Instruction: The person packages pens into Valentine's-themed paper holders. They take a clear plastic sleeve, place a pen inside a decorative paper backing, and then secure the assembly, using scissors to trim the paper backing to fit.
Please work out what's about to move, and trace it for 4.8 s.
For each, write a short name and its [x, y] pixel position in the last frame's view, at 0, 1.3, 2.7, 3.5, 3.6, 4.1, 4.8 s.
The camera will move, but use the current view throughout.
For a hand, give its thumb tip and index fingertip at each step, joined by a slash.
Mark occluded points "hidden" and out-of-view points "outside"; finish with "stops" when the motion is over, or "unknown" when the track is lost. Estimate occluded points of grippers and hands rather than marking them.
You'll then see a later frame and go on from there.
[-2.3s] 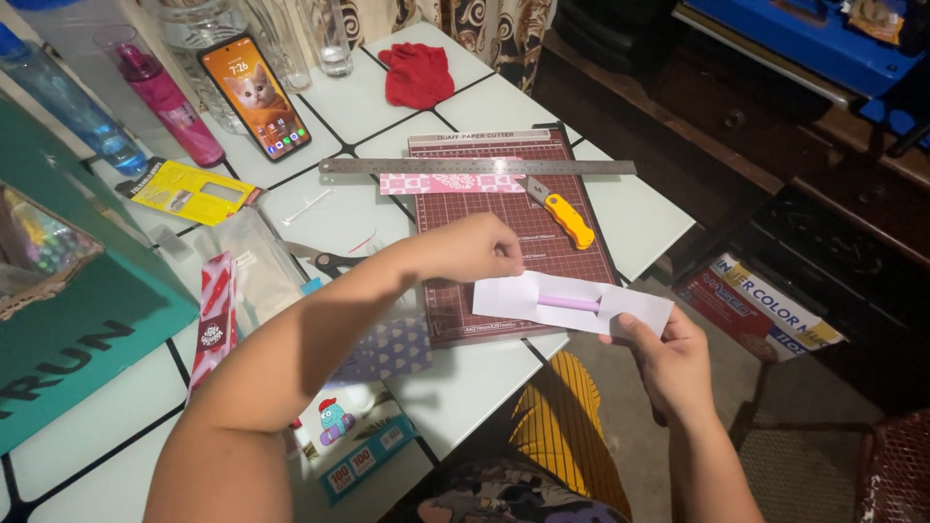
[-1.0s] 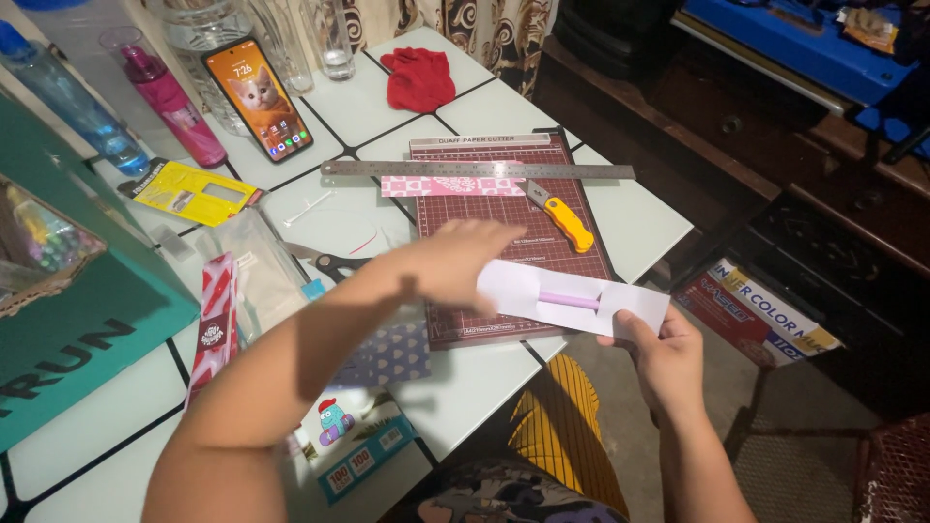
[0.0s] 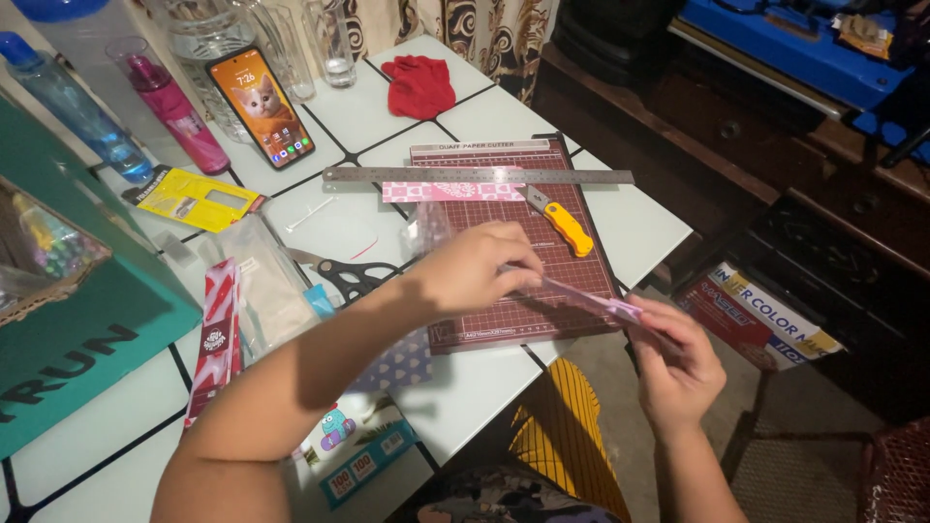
pink Valentine's paper holder with purple pen: [584, 301] [535, 340] [532, 345] [534, 346] [536, 347] [526, 343] [512, 334]
clear plastic sleeve: [427, 232] [503, 249] [461, 238] [458, 242] [459, 244] [466, 255] [462, 258]
left hand: [538, 283]/[535, 277] [454, 291]/[514, 250] [508, 324]/[502, 291] [518, 324]/[514, 310] [517, 324]/[515, 313] [520, 329]/[520, 335] [518, 330]/[522, 323]
right hand: [625, 327]/[642, 319] [568, 366]/[566, 347] [561, 368]/[556, 347] [562, 368]/[559, 337] [562, 368]/[560, 338] [554, 366]/[553, 334] [551, 385]/[543, 365]

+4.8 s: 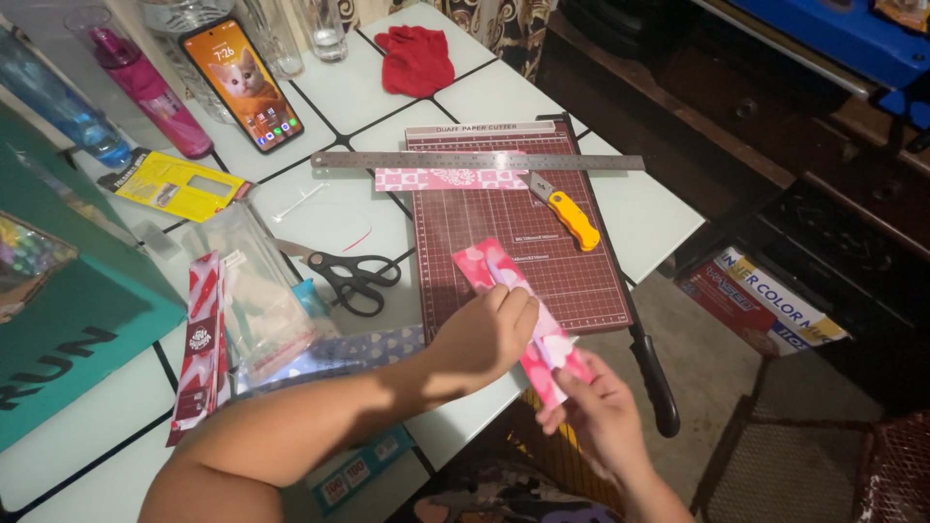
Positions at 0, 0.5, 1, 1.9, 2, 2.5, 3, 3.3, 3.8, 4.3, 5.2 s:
pink Valentine's paper holder with purple pen: [523, 320] [520, 306] [509, 296] [506, 296] [506, 296] [502, 290] [496, 293] [492, 289] [489, 290] [488, 279] [483, 270]
clear plastic sleeve: [471, 240] [474, 241] [473, 245] [473, 250] [473, 250] [467, 250] [465, 254] [468, 260] [465, 261] [471, 259] [473, 257]
left hand: [530, 316]/[533, 308] [523, 321]/[527, 325] [522, 327]/[527, 330] [525, 325]/[530, 312] [525, 326]/[529, 315] [522, 325]/[525, 326] [526, 323]/[529, 307] [539, 361]/[535, 328] [520, 325]/[515, 323] [522, 363]/[526, 324] [529, 358]/[532, 337]
right hand: [563, 373]/[554, 351] [553, 360]/[543, 353] [549, 349]/[540, 330] [547, 353]/[537, 347] [548, 353]/[537, 347] [548, 346]/[538, 338] [540, 349]/[529, 359] [535, 347]/[520, 337] [532, 349]/[518, 350] [528, 345]/[515, 338] [526, 338]/[518, 368]

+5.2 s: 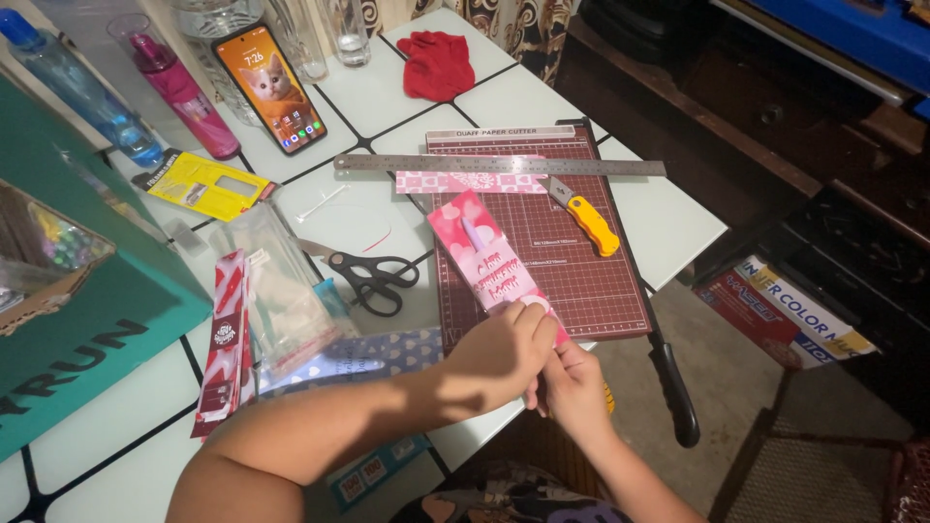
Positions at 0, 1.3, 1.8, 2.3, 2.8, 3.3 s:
clear plastic sleeve: [488, 260] [504, 267] [504, 261] [501, 258] [500, 259] [503, 275]
left hand: [542, 361]/[546, 340] [546, 355]/[543, 341] [556, 360]/[545, 340] [554, 384]/[548, 350] [537, 362]/[548, 362] [544, 376]/[555, 359]

